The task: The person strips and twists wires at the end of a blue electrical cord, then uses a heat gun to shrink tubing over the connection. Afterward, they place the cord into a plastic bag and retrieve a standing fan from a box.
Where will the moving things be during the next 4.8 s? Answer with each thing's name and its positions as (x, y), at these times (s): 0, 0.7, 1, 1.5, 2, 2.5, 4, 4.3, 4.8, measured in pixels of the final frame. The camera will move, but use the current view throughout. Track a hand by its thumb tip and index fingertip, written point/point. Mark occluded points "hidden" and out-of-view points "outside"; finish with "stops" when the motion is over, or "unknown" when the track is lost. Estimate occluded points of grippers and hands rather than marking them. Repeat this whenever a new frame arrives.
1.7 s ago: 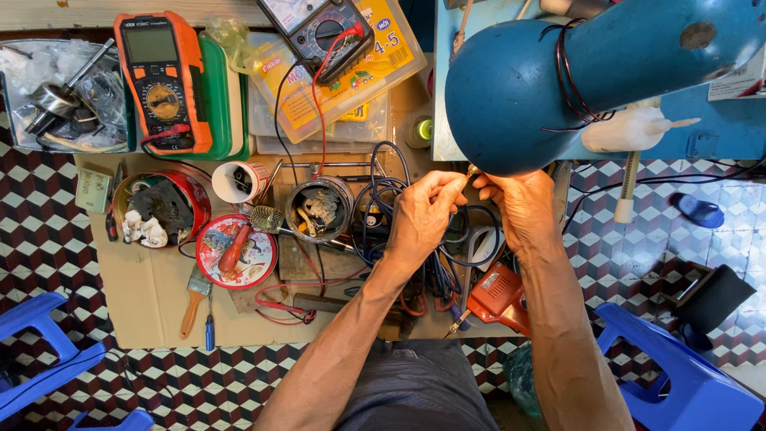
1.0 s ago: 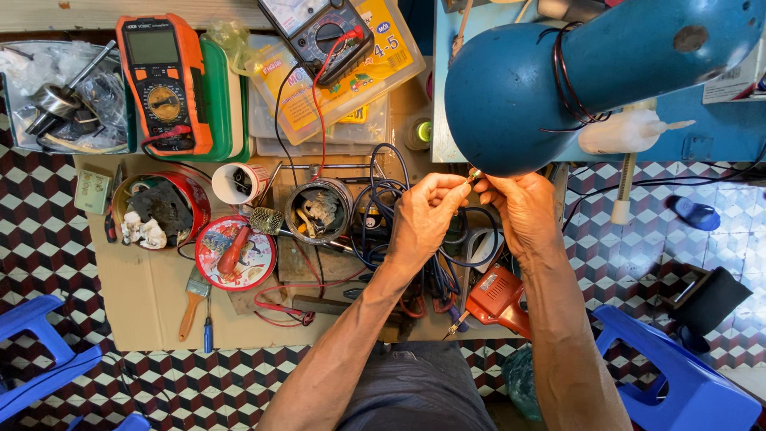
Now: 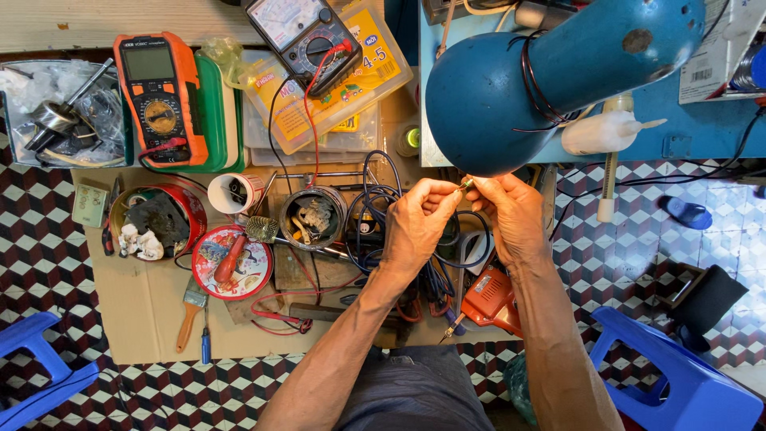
dark blue cord with metal plug: (373, 227) (373, 227) (373, 227) (372, 228) (373, 229) (371, 229) (425, 251) (424, 247) (420, 246)
left hand: (457, 195)/(454, 190) (457, 195)/(455, 190) (458, 195)/(454, 190) (453, 193)/(454, 189) (452, 193)/(452, 189) (452, 192)/(450, 190) (419, 180)/(423, 176) (428, 186)/(428, 177) (429, 163)/(426, 159)
right hand: (481, 176)/(472, 172) (483, 176)/(472, 172) (481, 175)/(472, 172) (477, 174)/(472, 172) (475, 173)/(469, 172) (476, 172)/(469, 171) (435, 224)/(439, 205) (435, 218)/(437, 204) (435, 206)/(431, 195)

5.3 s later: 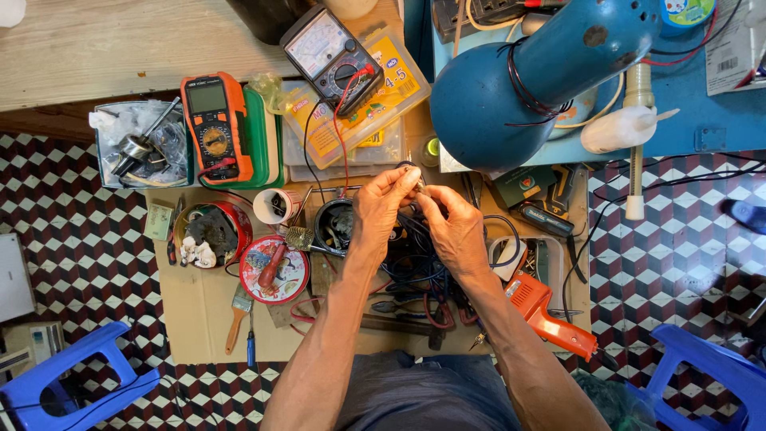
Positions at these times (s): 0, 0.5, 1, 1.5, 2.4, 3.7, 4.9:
dark blue cord with metal plug: (413, 245) (410, 246) (410, 244) (409, 243) (431, 239) (432, 248) (424, 256)
left hand: (412, 174)/(417, 174) (411, 177)/(416, 176) (407, 179)/(413, 178) (406, 179)/(412, 178) (408, 179)/(410, 174) (443, 177)/(444, 168) (421, 191)/(426, 186)
right hand: (420, 198)/(422, 191) (420, 197)/(424, 189) (418, 199)/(432, 179) (420, 197)/(425, 191) (494, 216)/(489, 204) (464, 223)/(456, 211) (443, 231)/(450, 213)

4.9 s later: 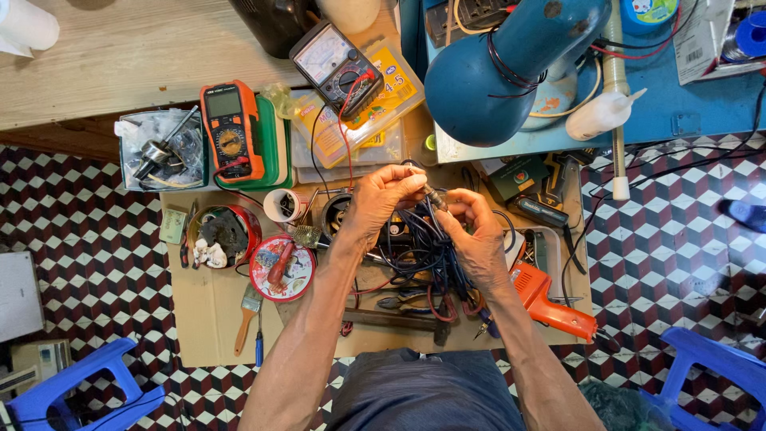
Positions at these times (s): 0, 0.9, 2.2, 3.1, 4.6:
dark blue cord with metal plug: (423, 239) (424, 239) (420, 238) (418, 237) (435, 249)
left hand: (417, 178)/(422, 175) (419, 183)/(425, 181) (421, 179)/(430, 178) (422, 178)/(432, 176) (435, 185)/(449, 188)
right hand: (439, 215)/(445, 199) (443, 197)/(432, 197) (435, 198)/(435, 197) (433, 200)/(432, 203) (448, 209)/(452, 198)

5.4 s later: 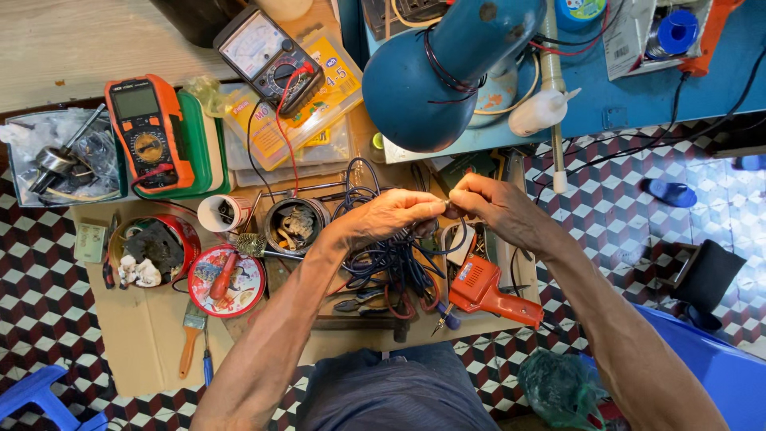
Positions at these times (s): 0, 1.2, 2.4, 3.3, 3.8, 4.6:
dark blue cord with metal plug: (389, 249) (364, 234) (358, 232) (358, 233) (392, 257) (393, 261)
left hand: (441, 207)/(447, 223) (448, 207)/(442, 190) (443, 208)/(441, 201) (440, 198)/(436, 189) stops
right hand: (456, 195)/(454, 207) (451, 181)/(448, 185) (448, 182)/(446, 184) (442, 176)/(445, 179) (461, 198)/(462, 197) (467, 202)/(465, 193)

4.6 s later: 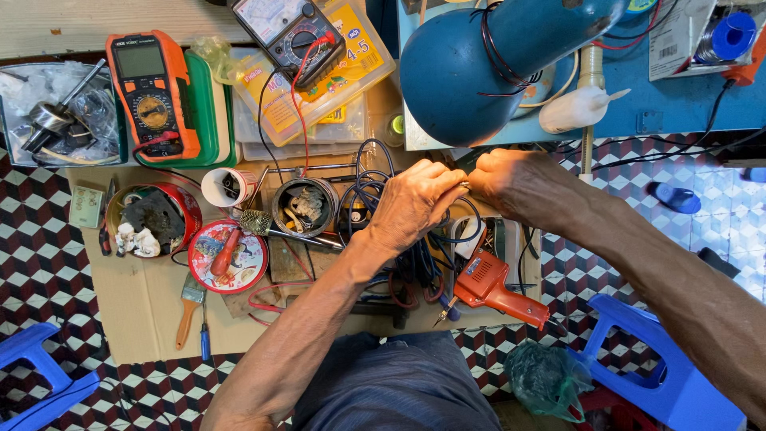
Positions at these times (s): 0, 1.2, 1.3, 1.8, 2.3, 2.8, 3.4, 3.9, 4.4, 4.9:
dark blue cord with metal plug: (405, 249) (420, 236) (418, 233) (426, 229) (427, 224) (422, 225) (424, 228) (430, 223) (425, 223) (423, 224)
left hand: (464, 192)/(460, 180) (450, 173)/(448, 159) (438, 165)/(437, 153) (420, 161)/(427, 161) (427, 155)/(430, 153) (427, 151)/(433, 150) (436, 151)/(436, 149) (435, 147)/(433, 147) stops
right hand: (487, 194)/(486, 184) (477, 164)/(471, 163) (447, 188)/(448, 170) (438, 188)/(425, 178) (434, 181)/(437, 177) (432, 176)/(438, 172) (435, 176)/(446, 160) (486, 166)/(474, 150) (445, 163)/(423, 170) (435, 170)/(438, 165)

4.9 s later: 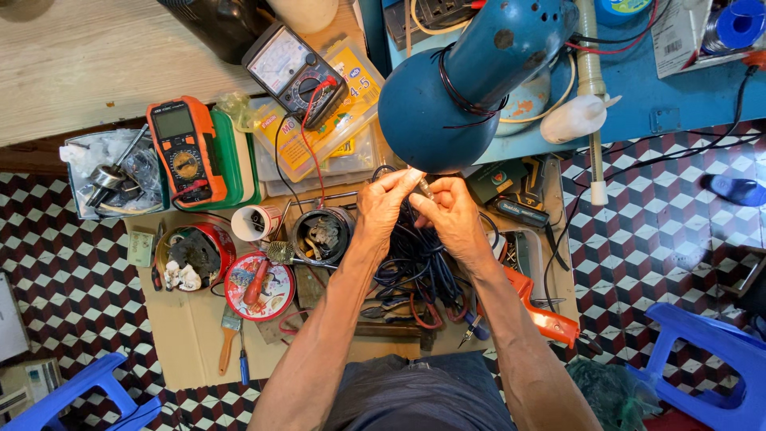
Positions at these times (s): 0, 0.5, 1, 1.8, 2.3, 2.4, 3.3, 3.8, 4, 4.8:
dark blue cord with metal plug: (418, 249) (416, 250) (414, 249) (411, 249) (410, 249) (410, 248) (407, 250) (405, 250) (404, 250) (398, 238)
left hand: (415, 174)/(421, 176) (412, 173)/(417, 172) (408, 170)/(417, 175) (416, 189)/(409, 171) (416, 192)/(413, 175) (415, 193)/(412, 175) (409, 190)/(406, 172) (411, 201)/(405, 176) (410, 199)/(405, 175) (382, 173)/(388, 171)
right hand: (420, 196)/(427, 190) (430, 199)/(419, 196) (428, 210)/(427, 202) (425, 213)/(429, 208) (423, 210)/(427, 204) (422, 209)/(427, 206) (420, 215)/(421, 194) (416, 218)/(427, 190) (416, 217)/(423, 193) (413, 213)/(413, 208)

